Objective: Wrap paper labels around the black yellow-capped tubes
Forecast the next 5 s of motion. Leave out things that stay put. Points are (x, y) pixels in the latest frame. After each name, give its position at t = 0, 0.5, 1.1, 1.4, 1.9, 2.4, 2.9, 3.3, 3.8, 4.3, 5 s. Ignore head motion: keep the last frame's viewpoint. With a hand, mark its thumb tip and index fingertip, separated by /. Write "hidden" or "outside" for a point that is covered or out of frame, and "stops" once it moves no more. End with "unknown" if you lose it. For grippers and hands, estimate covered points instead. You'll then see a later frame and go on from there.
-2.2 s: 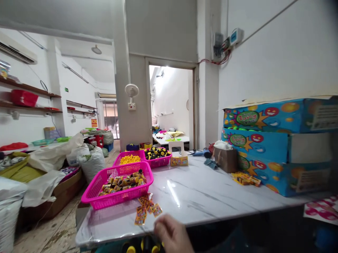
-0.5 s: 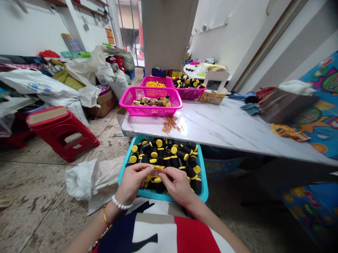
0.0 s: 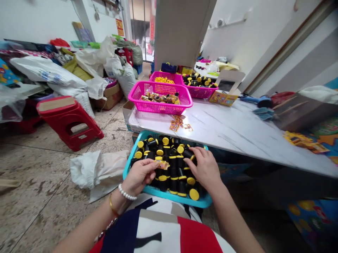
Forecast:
orange printed label: (164, 165) (165, 159) (166, 160) (165, 161) (163, 162) (165, 162) (168, 162) (168, 161) (171, 164) (171, 161) (178, 158)
black yellow-capped tube: (193, 159) (177, 160) (175, 160) (174, 161) (171, 167) (174, 166) (173, 165) (171, 162) (173, 164) (173, 162) (180, 159)
left hand: (160, 162)/(160, 167) (162, 158)/(163, 159) (165, 158)/(164, 160) (165, 157)/(162, 161) (161, 158)/(160, 158) (169, 162)/(167, 164) (176, 165)/(174, 161) (177, 165)/(175, 162) (176, 164)/(176, 161) (175, 162)/(174, 159) (180, 163)/(181, 154)
right hand: (186, 158)/(188, 150) (180, 162)/(179, 154) (178, 162)/(174, 156) (176, 163)/(173, 158) (173, 169)/(168, 161) (175, 170)/(173, 155) (175, 171)/(177, 163) (175, 168)/(176, 162) (177, 166)/(177, 162) (178, 168)/(179, 160) (185, 163)/(185, 156)

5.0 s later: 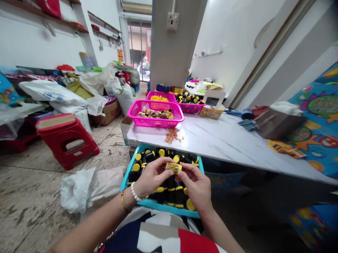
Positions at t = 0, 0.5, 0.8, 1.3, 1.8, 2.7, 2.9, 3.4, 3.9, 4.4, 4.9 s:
orange printed label: hidden hidden hidden hidden hidden hidden hidden hidden (172, 133) (157, 149) (162, 150)
left hand: (174, 171)/(175, 164) (172, 163)/(175, 164) (172, 162)/(173, 166) (173, 161)/(178, 166) (172, 161)/(173, 172) (148, 167)/(149, 168) (144, 167)/(145, 169) (158, 167)/(157, 170) (158, 158)/(156, 162) (159, 149)/(158, 153) (153, 151)/(155, 154)
right hand: (179, 171)/(180, 165) (179, 170)/(177, 165) (178, 170)/(177, 166) (181, 172)/(181, 168) (173, 178)/(173, 170) (171, 117)/(173, 109) (180, 143)/(178, 145) (170, 136)/(169, 136) (172, 136)/(171, 136) (161, 153)/(157, 150) (164, 147)/(165, 158)

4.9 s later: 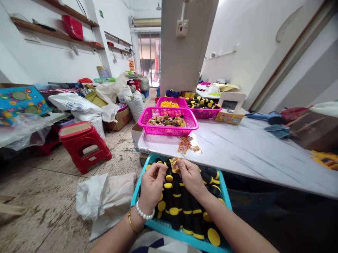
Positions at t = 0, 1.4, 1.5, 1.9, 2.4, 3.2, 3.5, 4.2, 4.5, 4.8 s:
orange printed label: (175, 164) (157, 169) (157, 167) (156, 167) (161, 166) (163, 170) (164, 166) (169, 167) (173, 168) (178, 171)
black yellow-capped tube: hidden hidden hidden (173, 164) (171, 164) (171, 170) (169, 167) (172, 167) (176, 168) (179, 173)
left hand: (165, 166)/(167, 169) (156, 168)/(155, 171) (156, 167)/(154, 169) (154, 166)/(153, 167) (158, 165)/(158, 165) (160, 167)/(158, 162) (172, 167)/(171, 165) (175, 166)/(175, 166) (178, 162)/(178, 167) (175, 163)/(179, 168)
right hand: (177, 161)/(178, 173) (173, 169)/(180, 169) (173, 164)/(178, 164) (172, 165)/(172, 160) (174, 167)/(171, 159) (171, 169)/(169, 165) (174, 170)/(169, 161) (176, 173)/(177, 167) (179, 170)/(179, 165) (181, 174)/(180, 168)

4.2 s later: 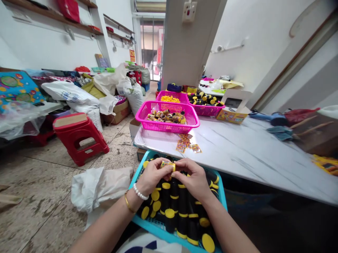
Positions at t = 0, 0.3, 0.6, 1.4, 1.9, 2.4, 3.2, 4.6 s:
orange printed label: (167, 166) (171, 167) (176, 171) (175, 173) (172, 175) hidden hidden hidden
black yellow-capped tube: (170, 167) (174, 167) (177, 173) (176, 174) (172, 177) hidden hidden hidden
left hand: (173, 165)/(173, 166) (176, 162)/(176, 167) (173, 162)/(177, 167) (172, 164)/(175, 173) (170, 165)/(173, 175) (172, 181)/(173, 184) (176, 178)/(175, 182) (169, 183)/(170, 183)
right hand: (174, 173)/(175, 166) (177, 170)/(177, 165) (179, 175)/(179, 168) (180, 178)/(180, 173) (176, 181)/(173, 179) (196, 131)/(196, 130) (180, 181)/(181, 170) (181, 182)/(180, 193)

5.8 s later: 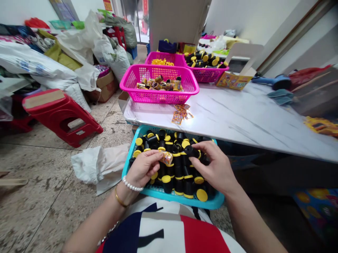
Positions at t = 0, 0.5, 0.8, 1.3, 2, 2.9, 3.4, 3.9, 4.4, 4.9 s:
orange printed label: (166, 157) (166, 156) (167, 154) (165, 156) (163, 159) (168, 158) (178, 159) (175, 163) (172, 160) hidden
black yellow-capped tube: (192, 152) (179, 159) (178, 158) (176, 159) (167, 159) (171, 158) (179, 160) (176, 165) (173, 161) hidden
left hand: (165, 153)/(165, 156) (167, 150)/(166, 154) (165, 149)/(166, 151) (167, 159)/(164, 146) (173, 160)/(173, 156) (174, 158)/(174, 153) (175, 153)/(176, 156) (175, 151)/(176, 162) (171, 149)/(173, 159) (171, 158)/(174, 160)
right hand: (193, 156)/(192, 149) (180, 162)/(173, 149) (178, 162)/(170, 150) (175, 163)/(172, 153) (178, 165)/(174, 158) (179, 164)/(175, 155) (182, 161)/(179, 151) (181, 166)/(179, 161) (176, 167)/(172, 157) (197, 83)/(194, 83)

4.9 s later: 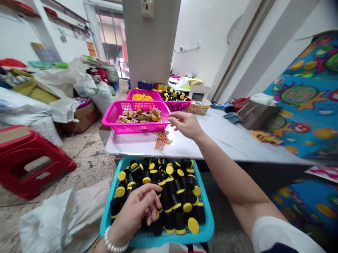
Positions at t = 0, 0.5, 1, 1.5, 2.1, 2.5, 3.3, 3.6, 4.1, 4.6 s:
black yellow-capped tube: hidden (191, 170) (179, 178) (166, 170) (184, 146) (181, 147) stops
orange printed label: hidden hidden hidden hidden hidden hidden hidden (159, 139) (170, 163) (145, 157)
orange printed label: hidden hidden hidden hidden hidden hidden hidden hidden (175, 162) (158, 151)
left hand: (157, 190)/(161, 191) (158, 175)/(158, 173) (157, 145)/(156, 146) (160, 138)/(158, 138) (178, 154)/(178, 147) (185, 152)/(182, 148) (156, 141)/(157, 142) (160, 139)/(160, 140) (167, 168)/(169, 160) (144, 154)/(140, 165)
right hand: (170, 118)/(168, 117) (186, 167)/(189, 164) (179, 179)/(175, 173) (172, 185)/(163, 169) (183, 149)/(181, 134) (182, 121)/(182, 118) (192, 134)/(191, 131) (190, 143)/(191, 136) (173, 161)/(169, 166) (160, 144)/(162, 153)

